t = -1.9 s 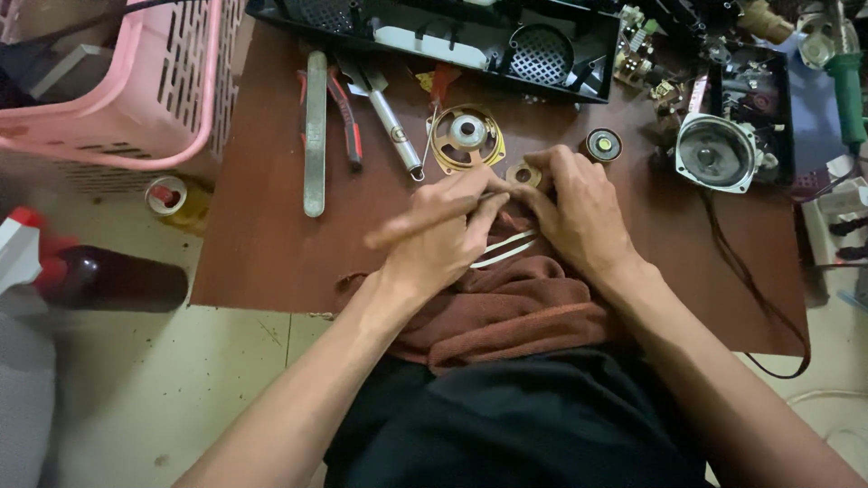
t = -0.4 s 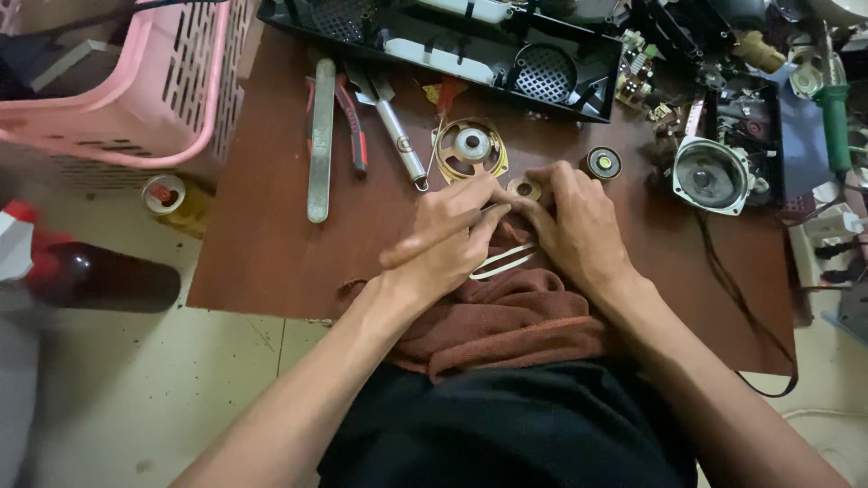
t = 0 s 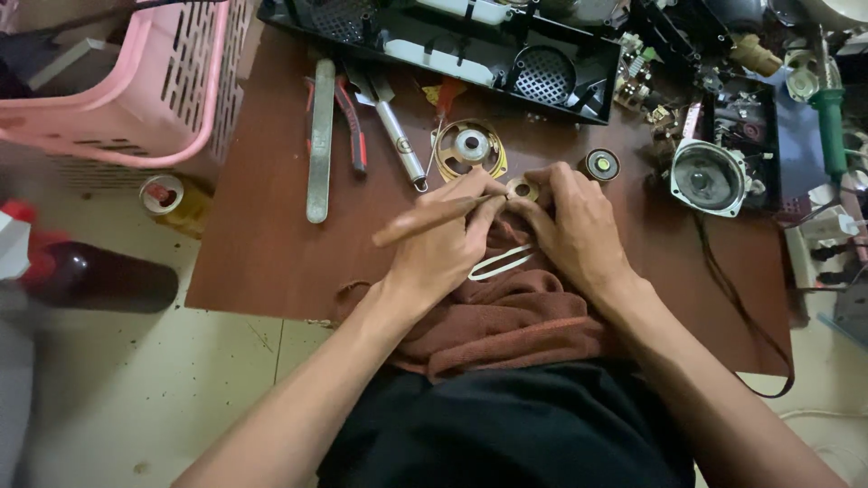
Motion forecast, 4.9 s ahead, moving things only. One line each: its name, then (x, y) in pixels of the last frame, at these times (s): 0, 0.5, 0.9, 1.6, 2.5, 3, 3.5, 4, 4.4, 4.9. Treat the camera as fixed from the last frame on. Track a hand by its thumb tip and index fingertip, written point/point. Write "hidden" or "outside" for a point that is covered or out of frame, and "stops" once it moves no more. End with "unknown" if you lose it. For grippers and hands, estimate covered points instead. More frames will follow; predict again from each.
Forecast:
wooden-handled knife: (442, 214) (439, 206) (430, 189) (449, 234) (449, 231) (434, 213) (441, 224) (445, 228) (439, 214) (450, 229)

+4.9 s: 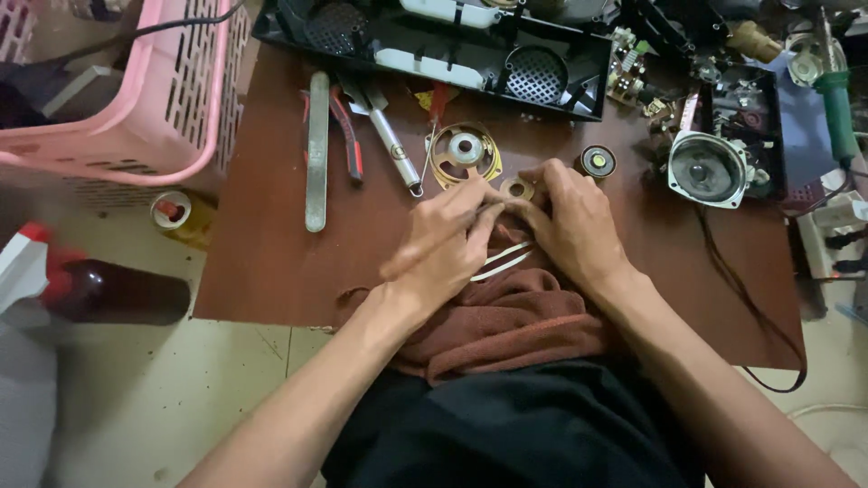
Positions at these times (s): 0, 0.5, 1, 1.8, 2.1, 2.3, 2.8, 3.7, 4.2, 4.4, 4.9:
wooden-handled knife: (443, 233) (435, 229) (419, 199) (412, 192) (429, 203) (441, 236) (435, 219) (432, 227) (432, 221) (428, 204) (430, 230)
left hand: (503, 207)/(508, 210) (503, 211)/(512, 208) (490, 197)/(493, 193) (488, 197)/(495, 199) (492, 196)/(498, 193) (503, 204)/(506, 208) (497, 202)/(503, 200) (502, 206)/(506, 213) (500, 202)/(505, 206) (491, 197)/(494, 196) (506, 205)/(508, 209)
right hand: (514, 206)/(529, 177) (512, 206)/(529, 175) (505, 211)/(529, 179) (514, 206)/(511, 169) stops

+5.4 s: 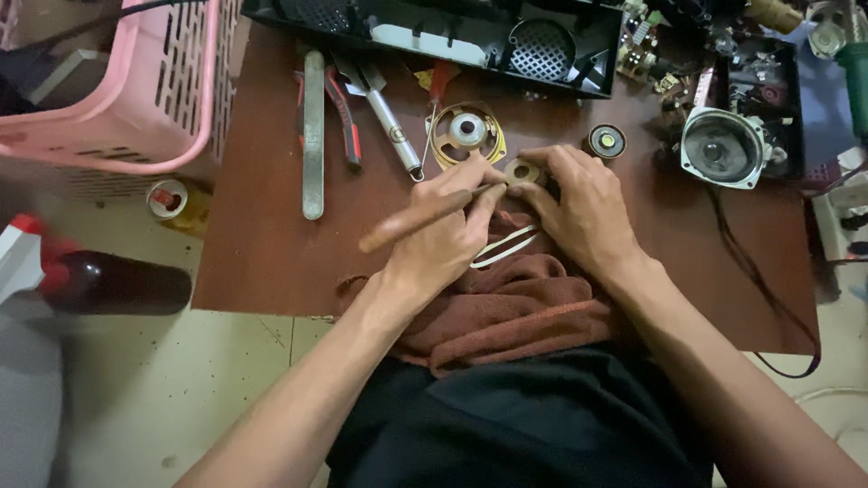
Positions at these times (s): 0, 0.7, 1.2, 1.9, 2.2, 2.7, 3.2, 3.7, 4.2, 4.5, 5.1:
wooden-handled knife: (434, 211) (433, 206) (425, 198) (437, 222) (431, 199) (428, 201) (419, 192) (438, 231) (447, 237) (422, 205) (426, 215)
left hand: (504, 182)/(508, 190) (502, 186)/(508, 185) (500, 185)/(504, 183) (504, 186)/(513, 197) (496, 181)/(500, 180) (497, 181)/(503, 183) (499, 182)/(508, 184) (508, 195)/(514, 195) (507, 200)/(515, 202) (491, 180)/(497, 176) (496, 186)/(507, 183)

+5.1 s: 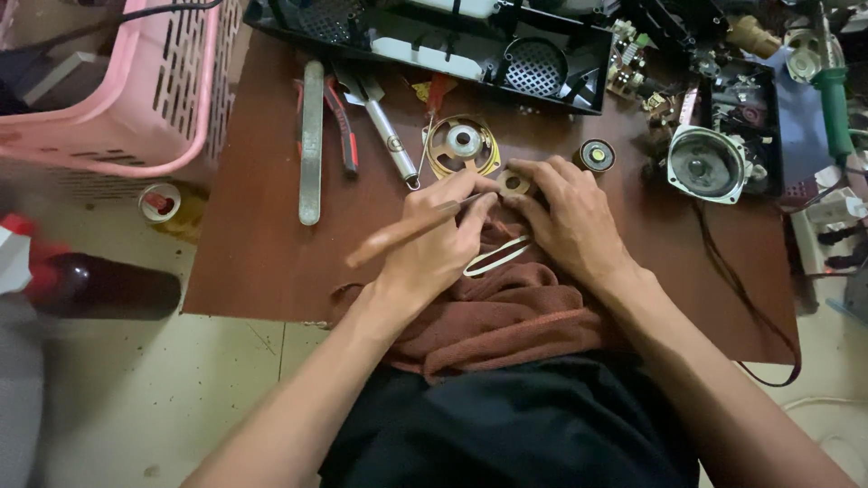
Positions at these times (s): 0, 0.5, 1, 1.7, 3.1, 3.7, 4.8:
wooden-handled knife: (423, 224) (420, 219) (428, 235) (431, 244) (424, 237) (430, 243) (430, 249)

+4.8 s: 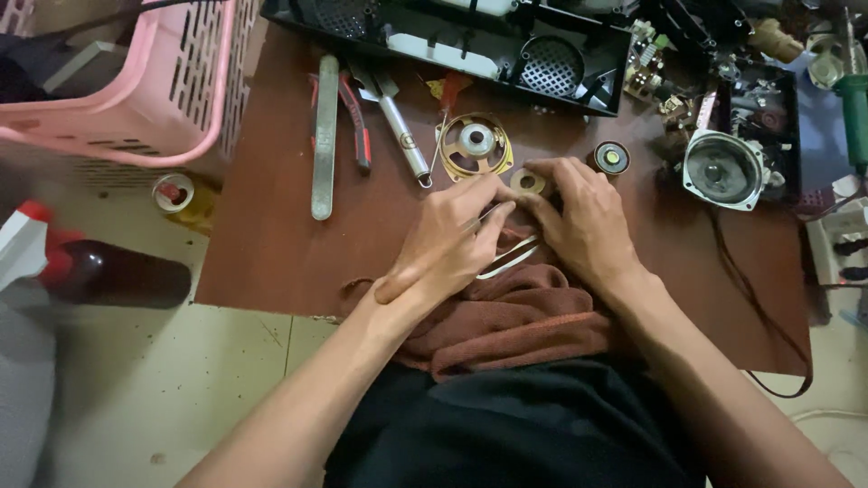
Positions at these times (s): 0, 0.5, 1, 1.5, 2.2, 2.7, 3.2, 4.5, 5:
wooden-handled knife: (441, 248) (413, 197) (413, 200) (427, 213) (431, 227) (436, 232) (435, 233) (432, 224) (430, 220)
left hand: (512, 206)/(515, 205) (490, 180)/(499, 179) (499, 183)/(504, 178) (505, 193)/(510, 192) (508, 210)/(511, 208) (509, 203)/(512, 203) stops
right hand: (523, 198)/(529, 167) (519, 191)/(528, 161) (548, 160)/(539, 154) (521, 207)/(526, 169) stops

